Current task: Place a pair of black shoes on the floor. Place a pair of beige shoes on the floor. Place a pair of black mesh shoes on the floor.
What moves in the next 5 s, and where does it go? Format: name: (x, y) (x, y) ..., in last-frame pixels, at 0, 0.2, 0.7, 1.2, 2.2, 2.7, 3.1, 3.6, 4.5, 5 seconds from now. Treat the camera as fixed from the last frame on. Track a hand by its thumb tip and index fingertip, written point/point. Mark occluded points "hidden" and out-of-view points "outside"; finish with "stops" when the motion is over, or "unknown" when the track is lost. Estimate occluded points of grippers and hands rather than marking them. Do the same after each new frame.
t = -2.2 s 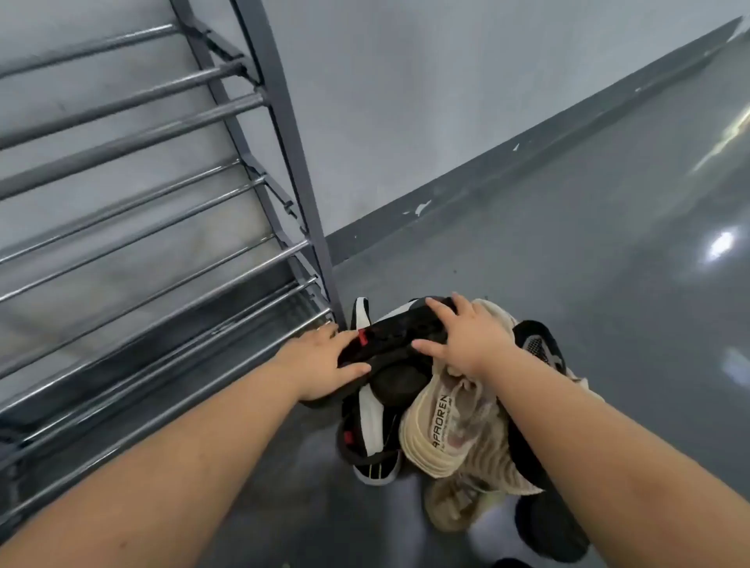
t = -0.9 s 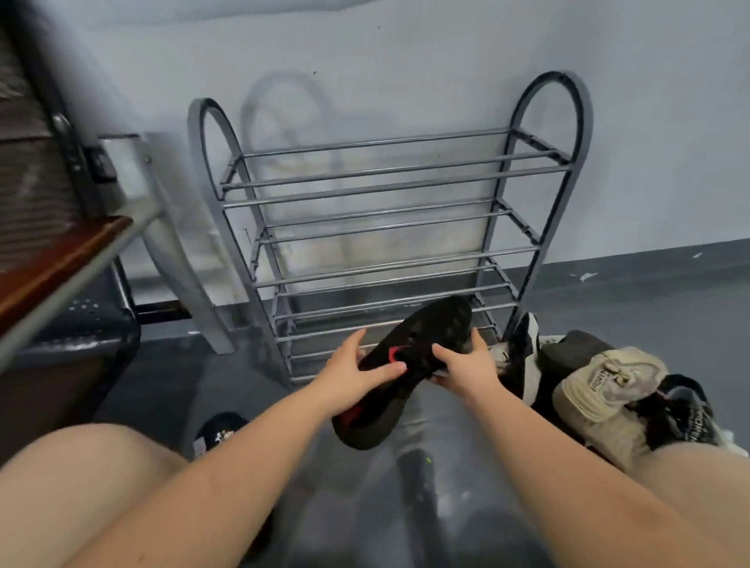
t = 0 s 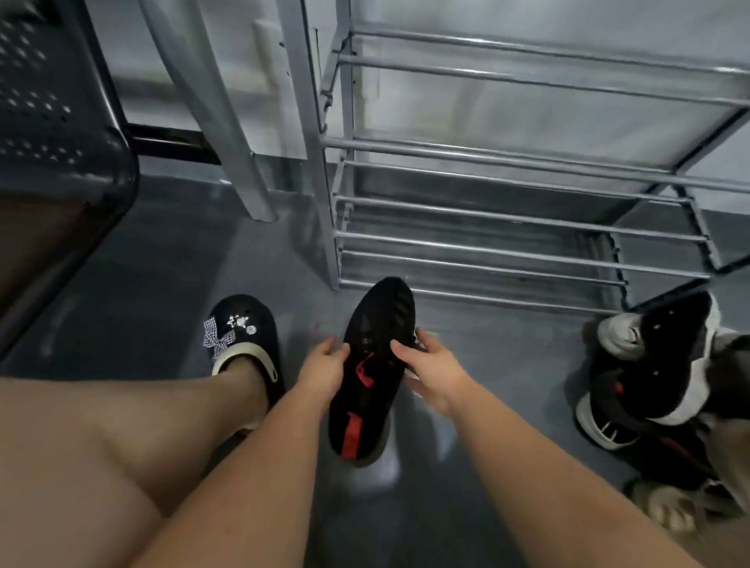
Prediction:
black sneaker with red heel tab: (373, 369) (371, 362) (369, 350) stops
beige sneaker with pink-grey panels: outside outside outside outside outside (551, 370) (448, 382) (418, 369) (408, 347) (408, 347)
left hand: (347, 343)/(337, 335) (356, 342)/(338, 324) (470, 404)/(478, 349) (690, 453)/(698, 391) outside (526, 393)/(533, 398) (433, 401)/(437, 405) (406, 398)/(405, 388) (421, 411)/(413, 356) (558, 435)/(572, 376)
right hand: (388, 352)/(400, 330) (382, 368)/(401, 335) (527, 431)/(545, 367) outside outside (560, 384)/(545, 393) (461, 385)/(458, 394) (432, 382)/(426, 391) (468, 428)/(477, 364) (672, 469)/(705, 409)

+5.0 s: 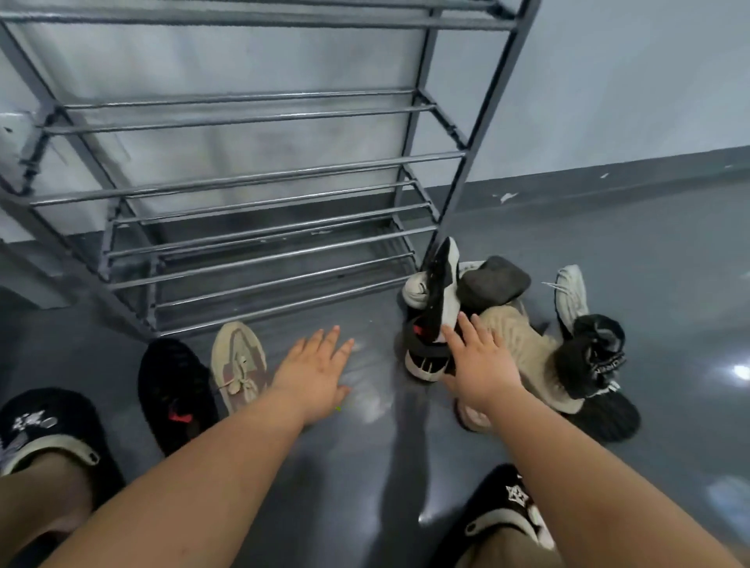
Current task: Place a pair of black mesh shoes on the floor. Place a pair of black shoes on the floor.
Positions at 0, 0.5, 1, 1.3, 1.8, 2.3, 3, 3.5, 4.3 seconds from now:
black mesh sneaker with grey pattern: (589, 355) (589, 355) (602, 355) (603, 353) (458, 298) (304, 365) (299, 375) (301, 369) (301, 369)
left hand: (353, 380)/(353, 330) (498, 355)/(504, 312) (595, 368)/(568, 346) (601, 349)/(577, 340) (480, 312)/(463, 313) (306, 374)/(300, 383) (305, 391)/(280, 390) (286, 400)/(268, 367) (415, 357)/(411, 319)
right hand: (437, 367)/(444, 316) (575, 354)/(613, 331) (624, 359)/(594, 372) (609, 358)/(592, 364) (474, 321)/(474, 316) (314, 380)/(324, 367) (312, 403)/(314, 383) (337, 378)/(347, 350) (466, 339)/(485, 304)

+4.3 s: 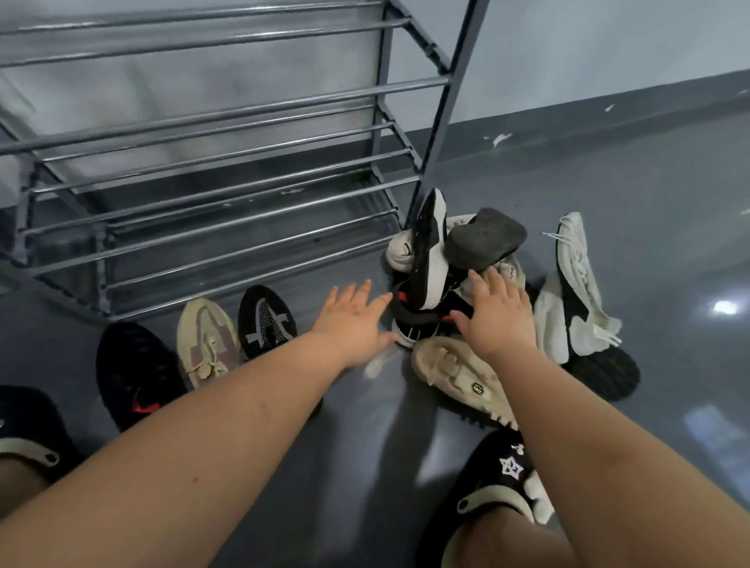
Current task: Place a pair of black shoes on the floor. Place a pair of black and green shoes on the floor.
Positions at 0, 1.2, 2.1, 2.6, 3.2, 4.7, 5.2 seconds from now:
black sneaker with orange marks: (484, 239) (461, 231) (288, 318) (247, 326) (307, 353) (339, 340) (339, 340)
left hand: (397, 330)/(391, 286) (440, 248)/(419, 233) (270, 357)/(245, 305) (224, 347)/(236, 343) (285, 389)/(291, 364) (391, 294)/(392, 261) (434, 271)/(413, 261)
right hand: (454, 305)/(474, 264) (473, 240)/(494, 237) (257, 312)/(262, 338) (247, 330)/(243, 351) (312, 381)/(310, 376) (442, 294)/(454, 259) (429, 272)/(436, 275)

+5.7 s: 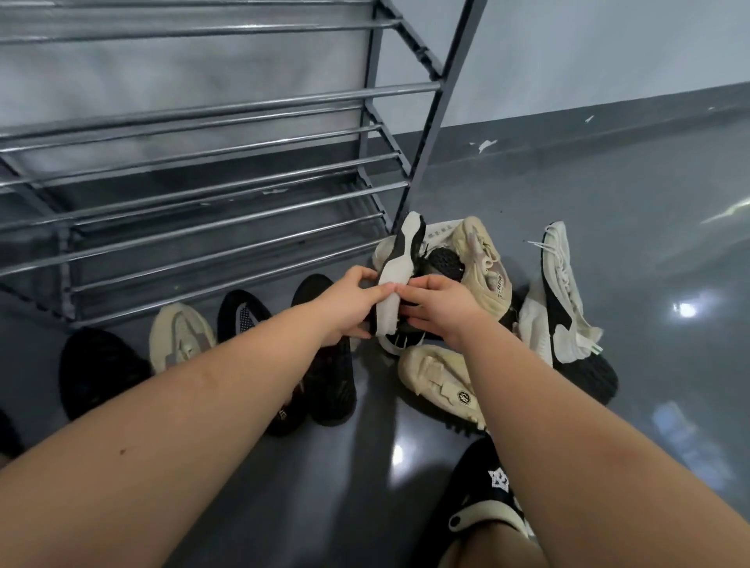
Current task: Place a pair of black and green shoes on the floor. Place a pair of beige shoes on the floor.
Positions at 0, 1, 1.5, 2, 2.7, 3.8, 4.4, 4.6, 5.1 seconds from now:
black and green sneaker with white sole: (397, 273) (298, 345) (295, 357) (248, 371) (291, 388) (269, 478) stops
beige sneaker with yellow streak: (445, 386) (445, 386) (445, 386) (445, 386) (445, 386) (445, 386) (445, 386) (475, 398) (475, 391)
left hand: (393, 280)/(380, 276) (250, 353)/(270, 374) (262, 400)/(274, 394) (198, 392)/(211, 399) (237, 428)/(249, 415) (196, 484)/(206, 459) (350, 409)/(354, 368) (398, 400)/(400, 360) (431, 374)/(405, 341)
right hand: (393, 288)/(402, 288) (289, 375)/(295, 376) (284, 377)/(293, 387) (223, 400)/(234, 407) (265, 426)/(280, 422) (285, 429)/(314, 407) (441, 389)/(461, 355) (470, 390)/(491, 361) (481, 371)/(494, 354)

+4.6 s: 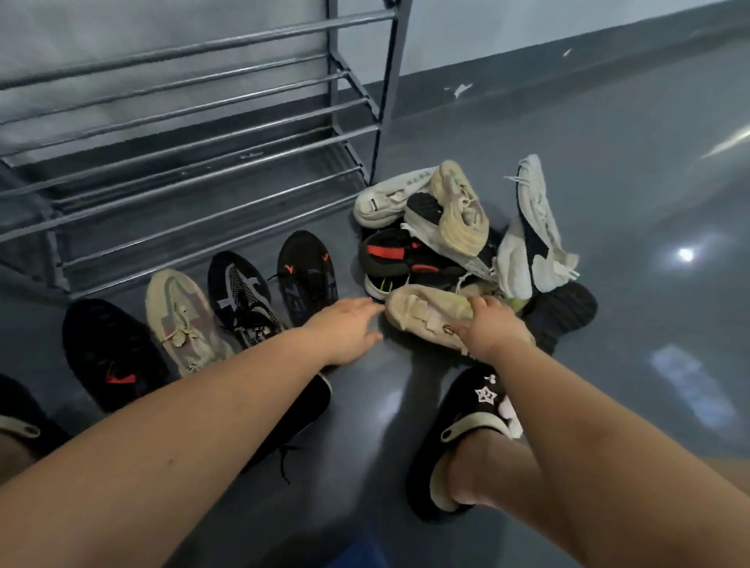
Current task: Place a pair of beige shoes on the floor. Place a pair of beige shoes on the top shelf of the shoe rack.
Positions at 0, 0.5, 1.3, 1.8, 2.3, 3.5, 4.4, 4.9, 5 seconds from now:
beige sneaker with yellow streak: (455, 321) (454, 323) (359, 338) (242, 311) (284, 304) (377, 384) stops
left hand: (383, 329)/(384, 296) (416, 309)/(391, 284) (318, 309)/(311, 321) (198, 304)/(207, 321) (240, 316)/(263, 325) (350, 386)/(355, 387) (365, 294)/(363, 259) (427, 264)/(433, 232) (437, 256)/(447, 225)
right hand: (452, 318)/(471, 292) (464, 303)/(477, 289) (347, 295)/(371, 286) (249, 282)/(296, 220) (286, 315)/(289, 314) (383, 387)/(384, 392) (432, 300)/(438, 265) (474, 261)/(485, 226) (479, 247)/(490, 218)

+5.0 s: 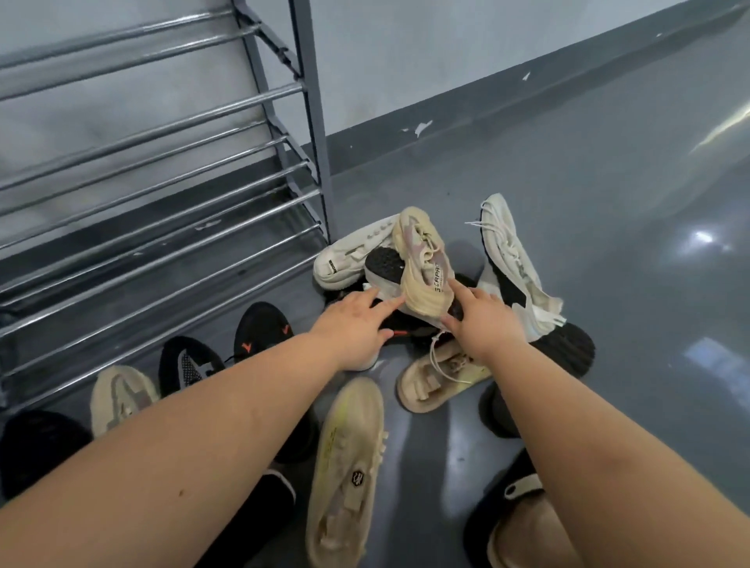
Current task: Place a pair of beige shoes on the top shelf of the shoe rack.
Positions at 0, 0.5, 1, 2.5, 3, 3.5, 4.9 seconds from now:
beige sneaker with pink-grey panels: (123, 401) (123, 401) (123, 401) (123, 401) (123, 401) (149, 433) (156, 386)
beige sneaker with pink-grey panels: (424, 262) (425, 257) (365, 300) (207, 479) (185, 435) (218, 400) (234, 360)
left hand: (393, 328)/(402, 290) (430, 288)/(421, 287) (349, 330)/(339, 332) (177, 535)/(181, 524) (154, 476)/(176, 462) (155, 481)/(135, 491) (97, 469)/(117, 455)
right hand: (441, 310)/(452, 273) (432, 294)/(441, 289) (369, 300)/(378, 306) (206, 489)/(207, 495) (163, 488)/(198, 452) (208, 440)/(235, 414) (225, 433)/(233, 394)

